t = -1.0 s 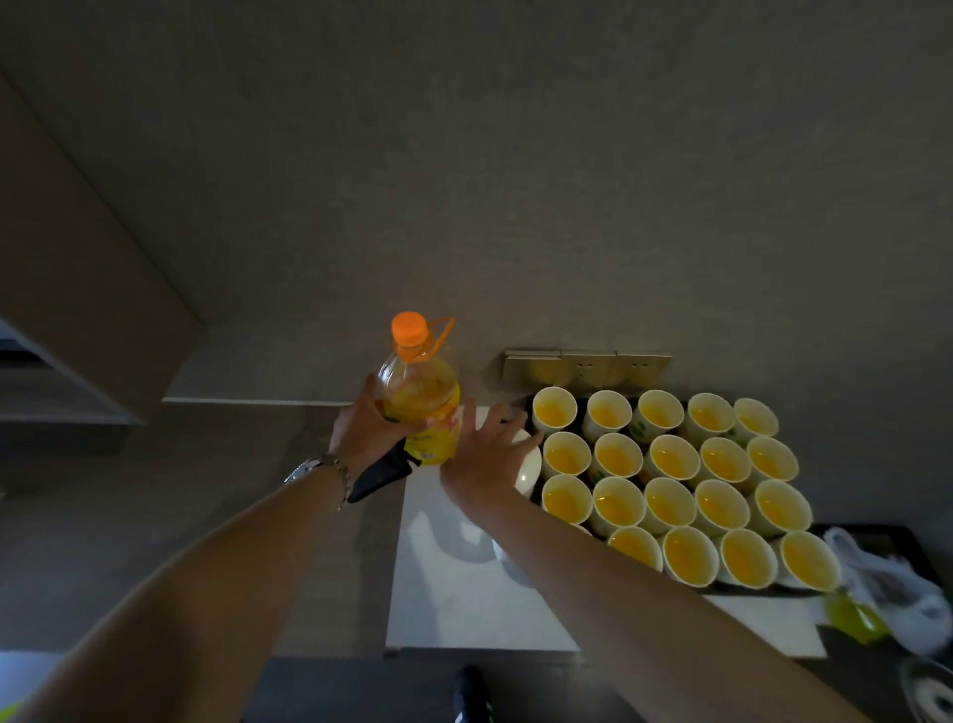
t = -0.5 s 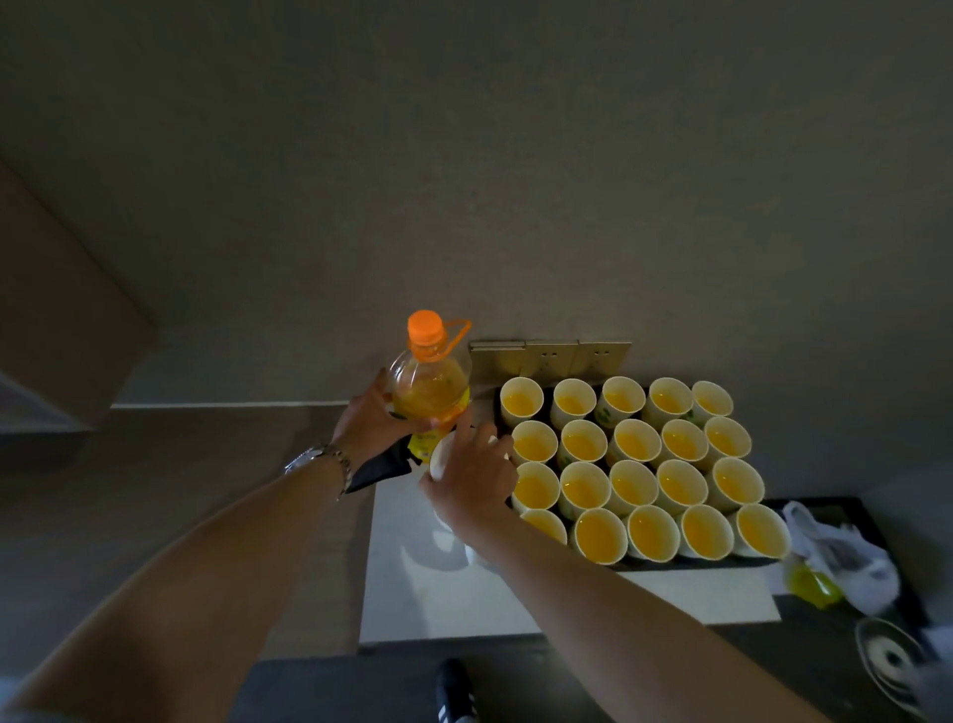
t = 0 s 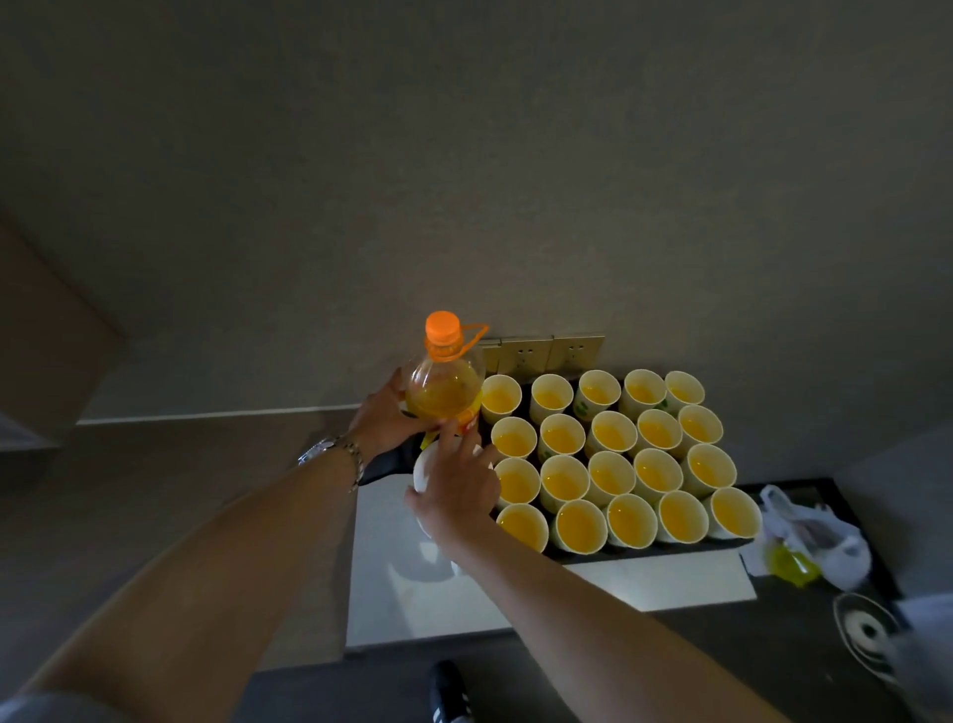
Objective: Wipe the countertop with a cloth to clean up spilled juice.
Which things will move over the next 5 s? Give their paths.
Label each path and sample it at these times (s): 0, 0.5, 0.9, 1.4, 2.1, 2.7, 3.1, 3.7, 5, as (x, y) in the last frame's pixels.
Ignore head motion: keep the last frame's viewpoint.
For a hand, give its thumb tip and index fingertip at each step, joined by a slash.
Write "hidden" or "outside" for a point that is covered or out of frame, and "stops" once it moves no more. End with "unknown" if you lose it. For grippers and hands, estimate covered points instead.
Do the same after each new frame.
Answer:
orange juice bottle: (445, 385) (458, 400) stops
blue cloth with black trim: (387, 462) (387, 462) (380, 454) (415, 460) (514, 480) (552, 524) (565, 487) (509, 414) (565, 368)
left hand: (450, 422)/(426, 369) (422, 432)/(404, 397) (397, 408)/(388, 407) (405, 424)/(415, 411) (486, 393)/(490, 389) (538, 439)/(531, 427) (543, 443)/(539, 442) (469, 276)/(471, 290) (482, 349)/(490, 304)
right hand: (405, 490)/(457, 422) (407, 485)/(458, 419) (425, 431)/(434, 422) (448, 438)/(444, 440) (517, 417)/(521, 393) (541, 469)/(562, 427) (557, 432)/(568, 406) (584, 372)/(577, 360) (644, 354)/(647, 313)

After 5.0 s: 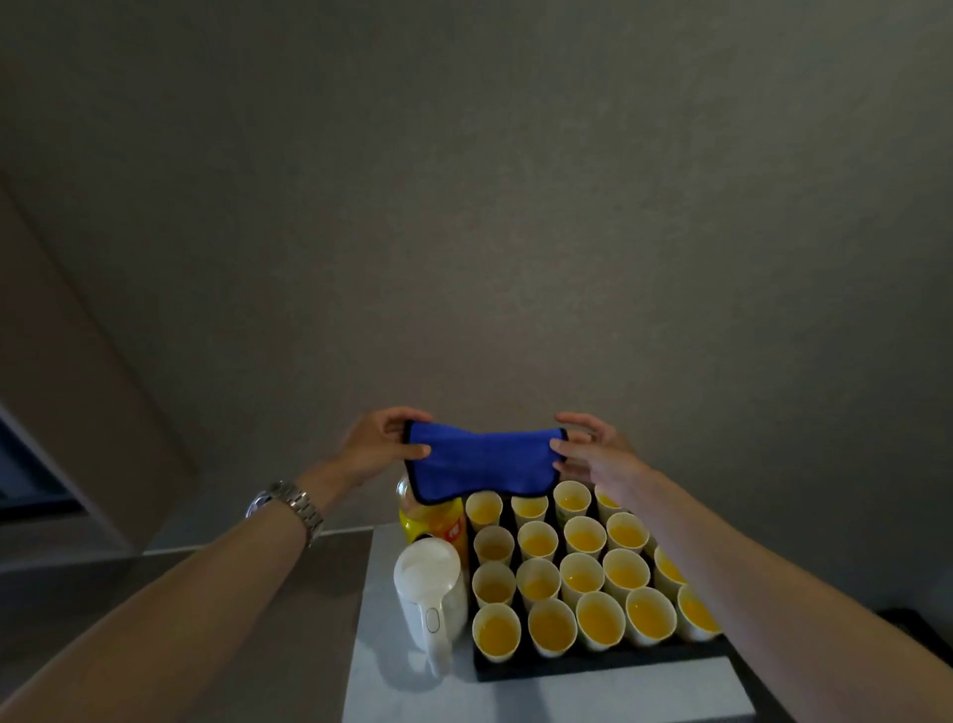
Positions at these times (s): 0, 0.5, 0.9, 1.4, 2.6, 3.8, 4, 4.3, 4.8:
blue cloth with black trim: (484, 462) (495, 466) (467, 476) (502, 504) (503, 483) (437, 721) outside (437, 721) (438, 711)
left hand: (428, 454)/(432, 422) (437, 427)/(432, 441) (482, 420)/(486, 431) (456, 430)/(466, 460) (475, 479)/(480, 469) (414, 711)/(417, 703) outside/(405, 707) outside/(399, 689) outside/(437, 710)
right hand: (549, 451)/(552, 421) (561, 436)/(555, 444) (485, 506)/(474, 458) (491, 447)/(489, 456) (534, 452)/(529, 455) (462, 694)/(471, 666) (463, 721)/(474, 679) (459, 713)/(466, 681) outside/(448, 706)

